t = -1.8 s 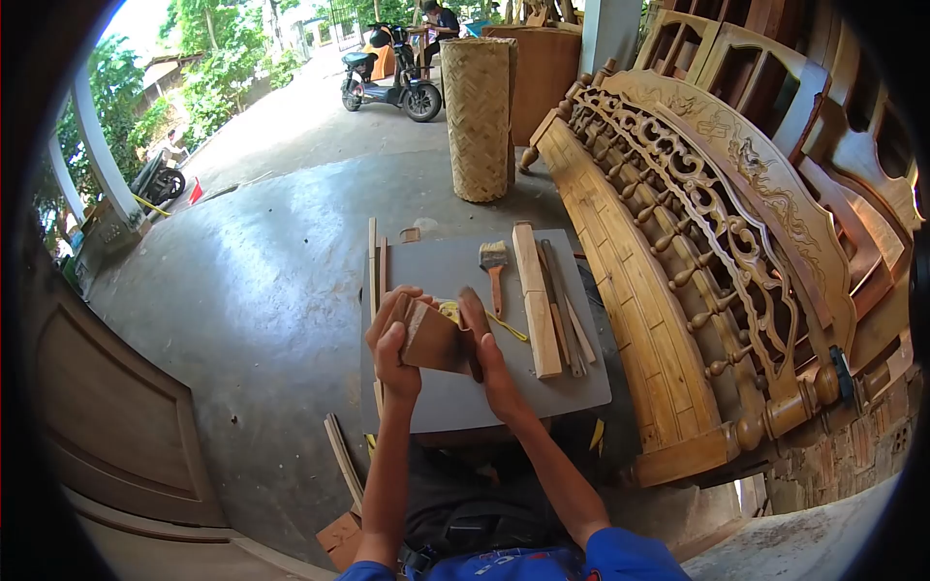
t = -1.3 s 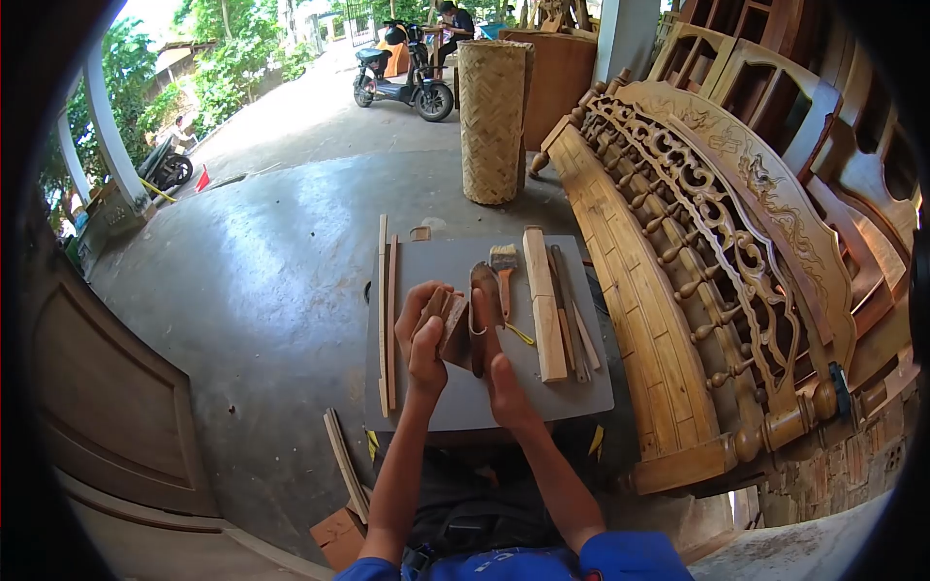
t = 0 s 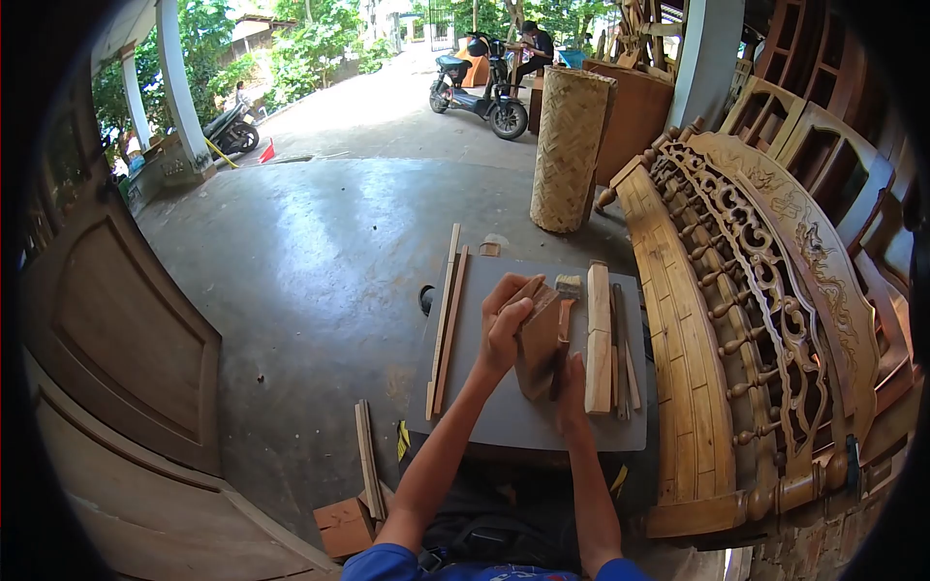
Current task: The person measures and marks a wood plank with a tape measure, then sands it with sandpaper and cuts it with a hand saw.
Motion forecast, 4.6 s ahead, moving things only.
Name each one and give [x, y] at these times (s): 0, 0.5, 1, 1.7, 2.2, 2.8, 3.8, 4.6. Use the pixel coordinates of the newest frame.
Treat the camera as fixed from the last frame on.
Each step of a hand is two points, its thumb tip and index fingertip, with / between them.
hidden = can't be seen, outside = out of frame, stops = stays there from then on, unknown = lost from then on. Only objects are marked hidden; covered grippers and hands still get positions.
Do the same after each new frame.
reddish-brown wood plank: [539, 340] [542, 339] [534, 333] [468, 398] [546, 443] [558, 436] [566, 390] [563, 387]
folded brown sandpaper: [559, 372] [571, 343] [557, 326] [543, 387] [636, 441] [645, 442] [591, 396] [561, 398]
left hand: [529, 303]/[542, 292] [535, 297]/[548, 294] [520, 286]/[531, 275] [427, 410]/[413, 373] [482, 446]/[479, 427] [498, 445]/[501, 418] [524, 402]/[520, 381] [524, 401]/[517, 382]
right hand: [588, 351]/[560, 331] [597, 348]/[569, 320] [537, 353]/[559, 302] [546, 418]/[541, 377] [623, 442]/[632, 426] [635, 441]/[641, 431] [577, 412]/[585, 380] [577, 410]/[575, 377]

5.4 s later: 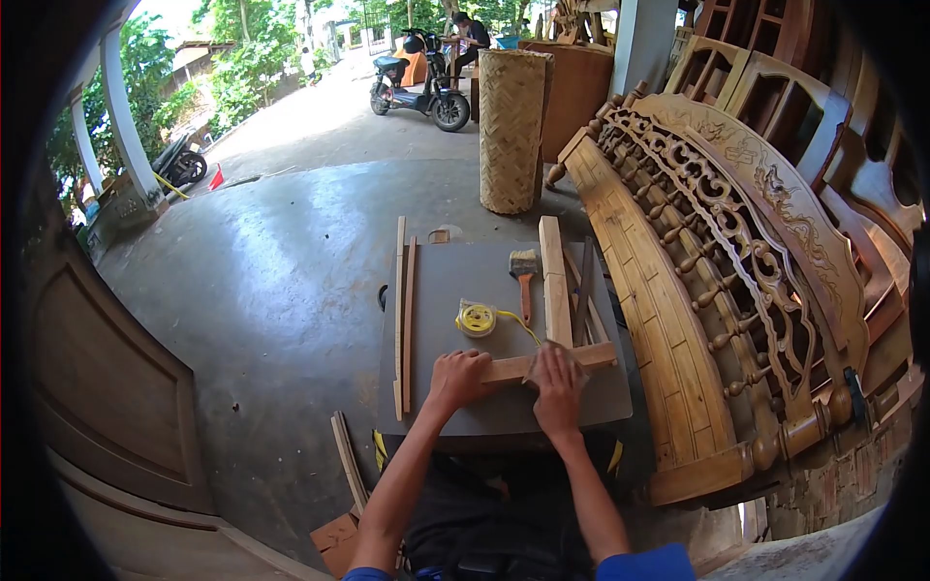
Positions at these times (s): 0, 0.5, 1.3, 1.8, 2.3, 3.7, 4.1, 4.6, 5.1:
folded brown sandpaper: [551, 365] [576, 361] [587, 360] [540, 370] [548, 365] [551, 355] [542, 368] [563, 361] [549, 372]
right hand: [560, 378]/[560, 347] [565, 386]/[564, 349] [565, 381]/[569, 345] [544, 387]/[545, 353] [549, 387]/[544, 353] [541, 377]/[542, 340] [552, 387]/[547, 350] [554, 386]/[548, 351] [563, 385]/[555, 349]

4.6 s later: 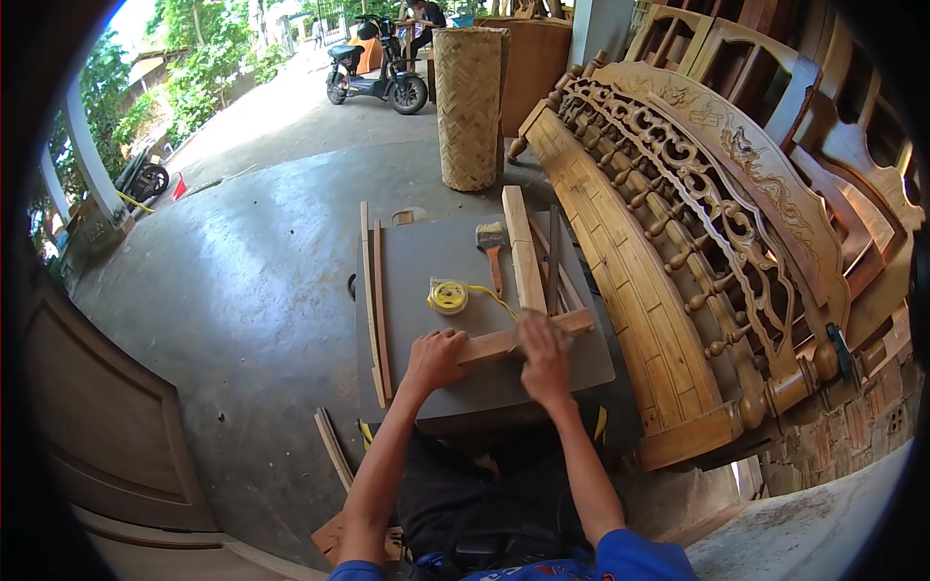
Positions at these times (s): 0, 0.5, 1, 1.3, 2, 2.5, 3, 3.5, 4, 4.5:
folded brown sandpaper: [538, 333] [525, 345] [596, 317] [571, 327] [499, 369] [457, 344] [457, 344] [464, 347] [457, 341] [470, 341]
left hand: [467, 363]/[458, 346] [471, 364]/[460, 348] [471, 365]/[462, 348] [468, 364]/[461, 342] [516, 390]/[512, 367] [490, 383]/[472, 331] [492, 383]/[476, 330] [495, 383]/[481, 332] [498, 371]/[470, 332] [519, 370]/[482, 322]
right hand: [531, 359]/[521, 324] [540, 356]/[529, 322] [580, 330]/[584, 300] [549, 350]/[542, 316] [513, 388]/[495, 380] [405, 533]/[393, 519] [267, 571]/[254, 556] [228, 536]/[221, 529] [498, 365]/[488, 334] [530, 355]/[533, 328]

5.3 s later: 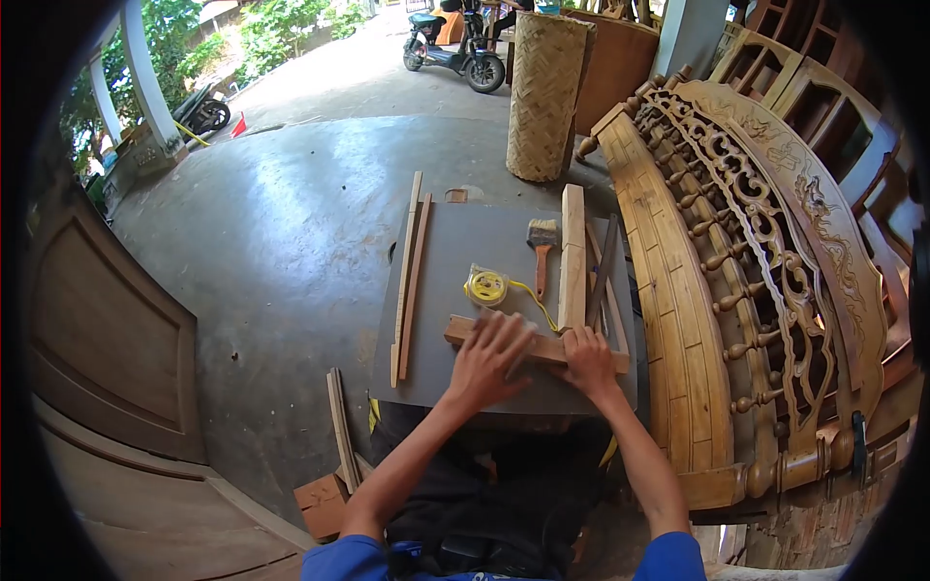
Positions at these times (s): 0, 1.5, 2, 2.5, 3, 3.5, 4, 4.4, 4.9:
reddish-brown wood plank: [538, 349] [529, 365] [528, 365] [527, 365] [529, 365] [525, 367] [522, 358] stops
folded brown sandpaper: [498, 333] [493, 361] [491, 349] [466, 345] [481, 340] [480, 357] [526, 356] [471, 324] [470, 319]
left hand: [534, 380]/[534, 332] [518, 400]/[508, 343] [528, 393]/[513, 338] [522, 400]/[506, 345] [516, 392]/[510, 332] [521, 419]/[515, 359] [546, 390]/[532, 334] [519, 388]/[514, 330] [521, 380]/[511, 320]
right hand: [555, 365]/[567, 342] [538, 391]/[566, 355] [538, 392]/[566, 354] [537, 393]/[563, 354] [536, 393]/[562, 354] [537, 393]/[553, 350] [539, 380]/[549, 348] [541, 373]/[549, 348] [540, 367]/[549, 346]

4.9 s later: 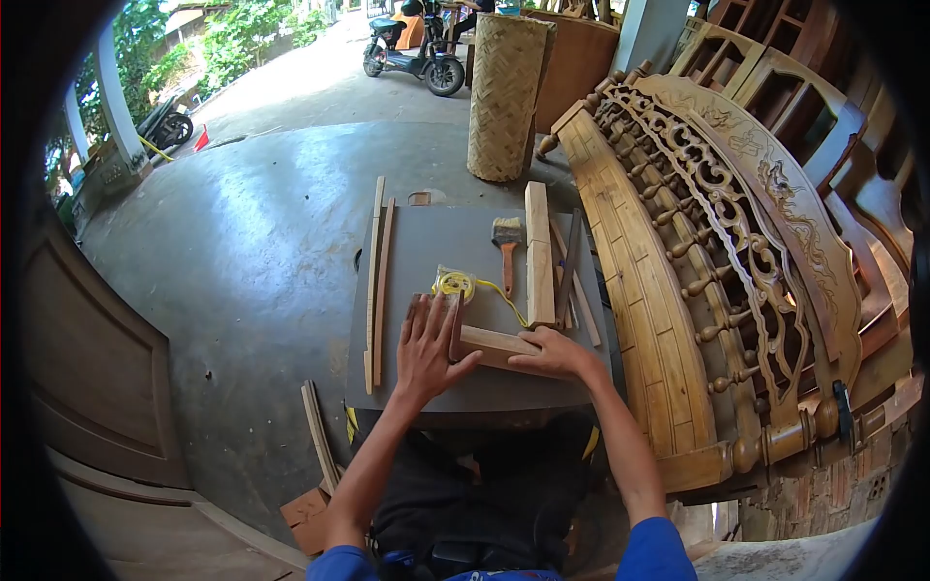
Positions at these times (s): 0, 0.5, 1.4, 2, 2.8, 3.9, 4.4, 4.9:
reddish-brown wood plank: [494, 349] [498, 352] [494, 366] [496, 365] [495, 365] [506, 363] [500, 362] [497, 363]
folded brown sandpaper: [440, 320] [443, 330] [477, 370] [440, 354] [507, 357] [506, 375] [538, 373] [542, 366]
left hand: [495, 377]/[481, 317] [493, 374]/[475, 320] [513, 402]/[481, 346] [493, 412]/[481, 350] [496, 417]/[506, 392] [466, 386]/[449, 348] stops
right hand: [513, 363]/[521, 342] [512, 370]/[522, 343] [513, 389]/[524, 345] [514, 389]/[524, 346] [504, 361]/[517, 334] [503, 378]/[516, 348] [518, 375]/[524, 354] [525, 362]/[533, 348]

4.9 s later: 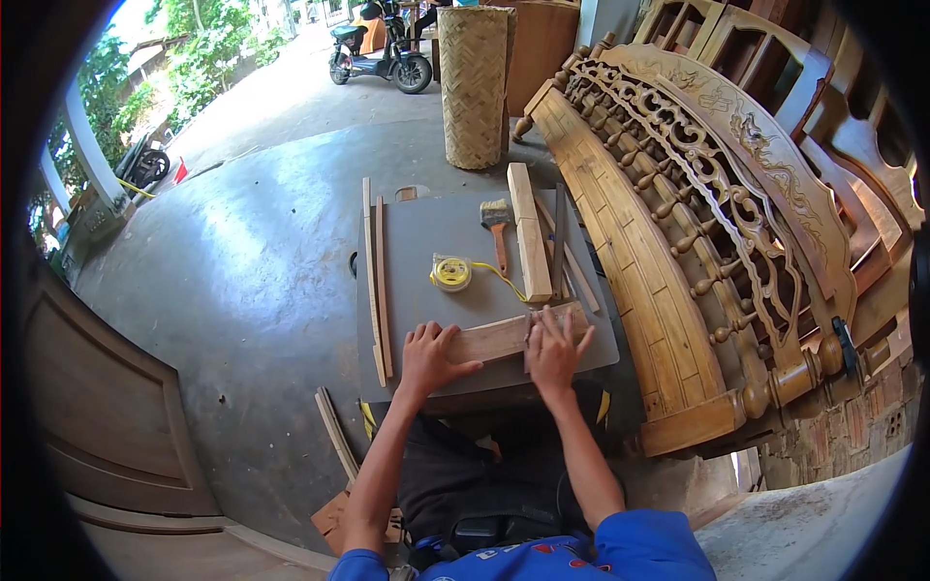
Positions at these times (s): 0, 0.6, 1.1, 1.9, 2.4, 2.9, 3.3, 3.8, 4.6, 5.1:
folded brown sandpaper: [545, 336] [581, 314] [530, 329] [582, 308] [497, 336] [528, 320] hidden hidden [544, 324] [535, 330]
left hand: [477, 365]/[454, 329] [476, 366]/[463, 342] [472, 354]/[452, 341] [469, 359]/[451, 343] [466, 358]/[451, 343] [421, 390]/[448, 379] [279, 553]/outside [299, 530]/outside [478, 357]/[464, 336] [492, 353]/[484, 307]
right hand: [528, 333]/[533, 320] [572, 312]/[584, 288] [524, 330]/[532, 302] [561, 306]/[575, 286] [491, 344]/[497, 315] [511, 333]/[517, 305] unknown

